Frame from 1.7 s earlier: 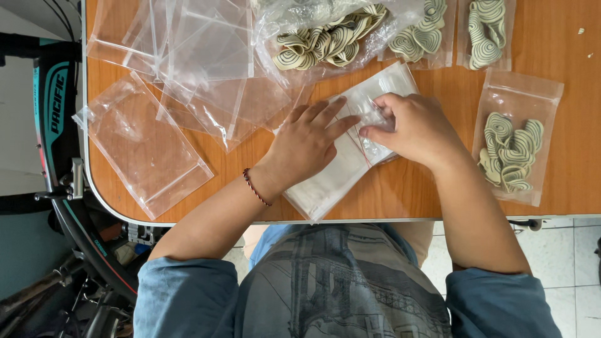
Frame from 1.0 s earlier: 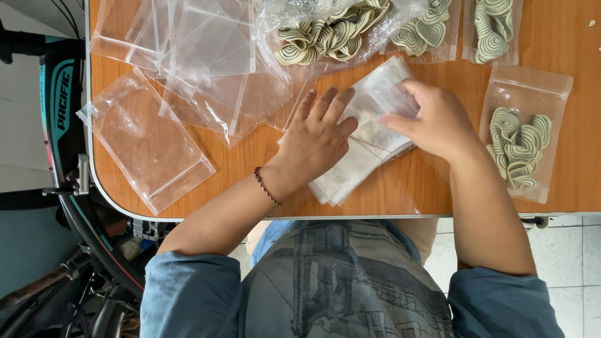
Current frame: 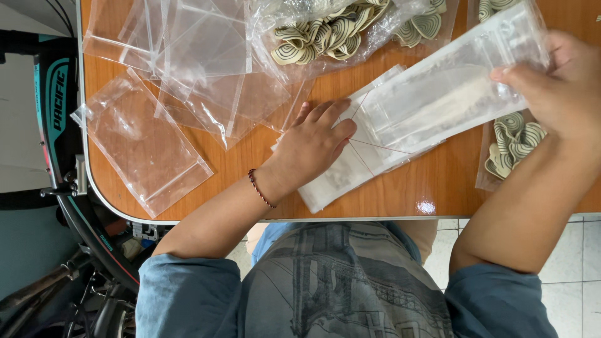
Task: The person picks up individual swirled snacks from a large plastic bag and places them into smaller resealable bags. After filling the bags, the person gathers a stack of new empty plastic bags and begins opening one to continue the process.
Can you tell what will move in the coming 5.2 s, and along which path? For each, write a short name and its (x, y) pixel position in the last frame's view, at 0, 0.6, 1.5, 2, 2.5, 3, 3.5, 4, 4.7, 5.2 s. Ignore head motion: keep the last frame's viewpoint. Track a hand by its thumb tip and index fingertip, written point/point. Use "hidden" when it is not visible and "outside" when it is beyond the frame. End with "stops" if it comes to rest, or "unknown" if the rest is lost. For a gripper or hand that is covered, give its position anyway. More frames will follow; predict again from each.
bundle of clear bags with red rubber band: (355, 141) (355, 141) (353, 139) (344, 144) (125, 46) (210, 9) stops
small stack of clear zip bags: (451, 84) (471, 99) (487, 88) (506, 93) (455, 75) (380, 106) (361, 135) (351, 131) (339, 135) (342, 135)
single clear zip pouch: hidden hidden hidden hidden hidden hidden hidden hidden (361, 115) (378, 105)
left hand: (346, 138)/(345, 132) (344, 132)/(342, 130) (353, 185)/(330, 100) (311, 152)/(307, 139) (89, 31)/(58, 20) (245, 42)/outside (350, 127)/(351, 123) (348, 116)/(347, 103) (331, 119)/(341, 117) (331, 117)/(322, 107)
right hand: (497, 70)/(509, 52) (517, 94)/(523, 67) (527, 87)/(543, 49) (563, 75)/(573, 41) (504, 69)/(506, 26) (434, 97)/(436, 49) (391, 100)/(392, 63) (367, 104)/(391, 83) (375, 92)/(379, 93) (397, 73)/(396, 72)

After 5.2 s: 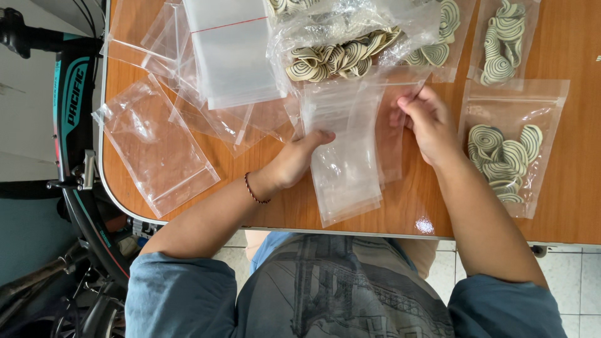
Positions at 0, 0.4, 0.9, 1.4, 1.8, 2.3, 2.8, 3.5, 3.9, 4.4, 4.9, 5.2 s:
small stack of clear zip bags: (345, 152) (351, 156) (288, 159) (233, 142) (242, 143) stops
single clear zip pouch: (380, 127) (403, 129) (412, 128) (341, 140) (359, 160) (400, 112) (367, 124) (372, 128) (366, 122) (375, 125) (384, 121) (375, 116)
left hand: (335, 135)/(327, 124) (342, 140)/(331, 126) (273, 142)/(256, 115) (222, 130)/(152, 92) (318, 149)/(297, 97) (352, 136)/(348, 128) (364, 165)/(353, 151) (359, 166)/(352, 160) (357, 161)/(346, 156) (352, 147)/(329, 108) (314, 113)/(317, 105) (307, 119)/(309, 113)
right hand: (400, 99)/(400, 97) (414, 93)/(412, 91) (417, 98)/(414, 101) (369, 129)/(360, 106) (374, 134)/(363, 130) (375, 125)/(376, 110) (359, 168)/(362, 157) (363, 174)/(363, 158) (360, 173)/(361, 157) (391, 153)/(388, 146) (448, 133)/(451, 120) (433, 121)/(446, 114)

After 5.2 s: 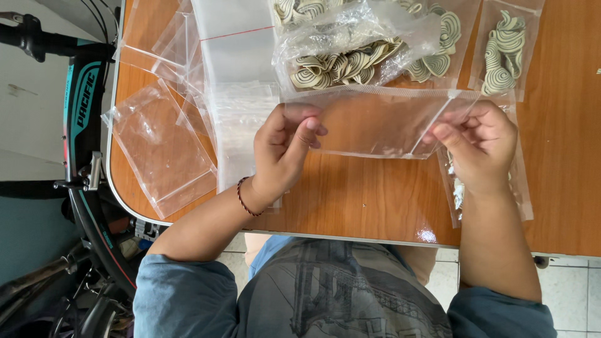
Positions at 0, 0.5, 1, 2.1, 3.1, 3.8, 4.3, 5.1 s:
single clear zip pouch: (377, 122) (379, 119) (375, 122) (325, 122) (374, 102) (322, 126) (320, 129) (343, 126)
left hand: (311, 124)/(313, 118) (307, 120)/(299, 131) (301, 107)/(294, 106) (365, 176)/(347, 173) (349, 164)/(341, 167) (364, 197)/(361, 195) (353, 202)/(370, 200) (347, 183)/(351, 173)
right hand: (435, 129)/(448, 122) (439, 124)/(452, 119) (432, 135)/(421, 128) (363, 167)/(361, 164) (360, 173)/(352, 152) (350, 189)/(350, 162) (344, 195)/(353, 172) (410, 238)/(389, 184)

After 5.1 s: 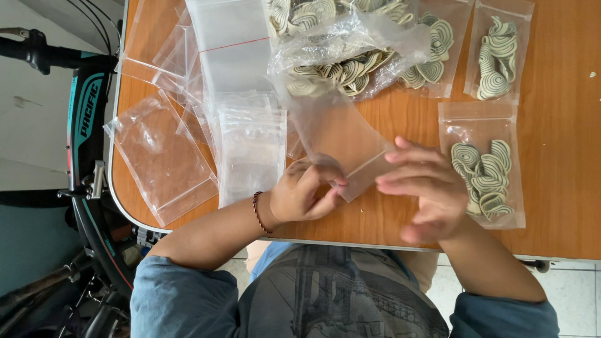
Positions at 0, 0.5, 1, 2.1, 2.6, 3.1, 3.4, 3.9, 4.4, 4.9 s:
single clear zip pouch: (336, 133) (325, 137) (324, 136) (335, 133) (333, 128) (346, 122) (341, 124) (342, 117) (347, 111) (380, 136)
left hand: (342, 189)/(345, 179) (342, 181)/(342, 177) (342, 177)/(344, 175) (344, 186)/(348, 188) (351, 179)/(353, 178) (348, 180)/(330, 130) (331, 171)/(330, 129) (334, 162)/(335, 126) (343, 200)/(346, 150) (318, 132)/(318, 122)

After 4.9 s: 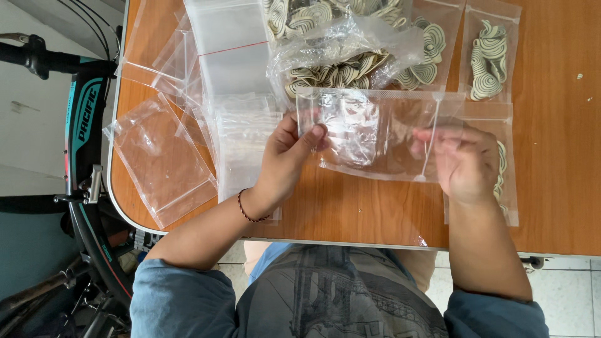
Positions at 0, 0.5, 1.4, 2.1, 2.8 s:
single clear zip pouch: (377, 134) (390, 109) (379, 100) (418, 35) (364, 117)
left hand: (317, 130)/(316, 121) (320, 124)/(315, 116) (335, 130)/(342, 124) (365, 128)/(366, 33) (363, 166)/(374, 103)
right hand: (449, 138)/(432, 140) (427, 105)/(444, 103) (409, 86)/(413, 83) (485, 52)/(456, 48) (341, 173)/(372, 143)

